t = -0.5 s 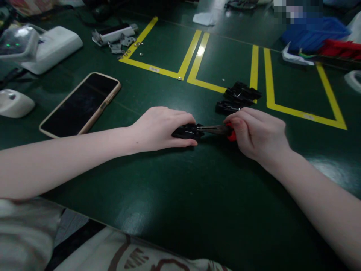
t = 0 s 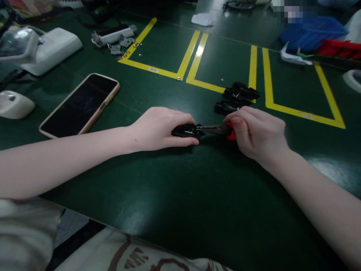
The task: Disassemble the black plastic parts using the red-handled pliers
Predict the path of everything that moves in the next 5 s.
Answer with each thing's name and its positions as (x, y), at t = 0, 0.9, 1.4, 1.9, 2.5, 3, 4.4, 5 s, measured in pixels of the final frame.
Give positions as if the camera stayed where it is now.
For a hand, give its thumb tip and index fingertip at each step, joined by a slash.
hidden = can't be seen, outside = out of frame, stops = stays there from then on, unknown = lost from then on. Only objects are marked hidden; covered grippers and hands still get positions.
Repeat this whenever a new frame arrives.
red-handled pliers: (230, 132) (228, 133) (227, 133) (225, 135) (224, 135) (224, 136) (230, 133) (240, 138)
left hand: (197, 141)/(191, 128) (191, 140)/(199, 122) (189, 137)/(205, 113) (193, 147)/(206, 121) (195, 150)/(204, 122) (188, 147)/(212, 121) (188, 139)/(196, 117) (188, 135)/(190, 121)
right hand: (231, 118)/(222, 128) (227, 121)/(223, 127) (226, 122)/(221, 128) (222, 124)/(217, 130) (223, 125)/(219, 129) (221, 126)/(219, 129) (229, 148)/(230, 118) (237, 152)/(249, 128)

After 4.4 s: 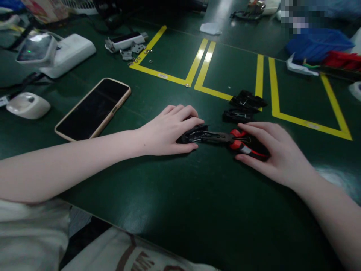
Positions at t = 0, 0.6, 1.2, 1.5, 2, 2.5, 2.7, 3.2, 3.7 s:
red-handled pliers: (236, 141) (246, 145) (246, 152) (248, 151) (238, 155) stops
black plastic part with metal insert: (192, 135) (193, 133) (195, 141) (195, 142) (196, 147) (195, 147) (196, 146) stops
left hand: (195, 145)/(203, 123) (196, 141)/(197, 127) (198, 152)/(201, 134) (196, 151)/(197, 137) (197, 157)/(199, 141) (198, 158)/(200, 142) (197, 156)/(201, 141) (197, 154)/(201, 140) (200, 165)/(194, 138)
right hand: (235, 155)/(237, 126) (244, 159)/(256, 137) (243, 162)/(257, 141) (245, 163)/(253, 140) (238, 165)/(243, 145) (239, 165)/(242, 147) (241, 164)/(245, 146) stops

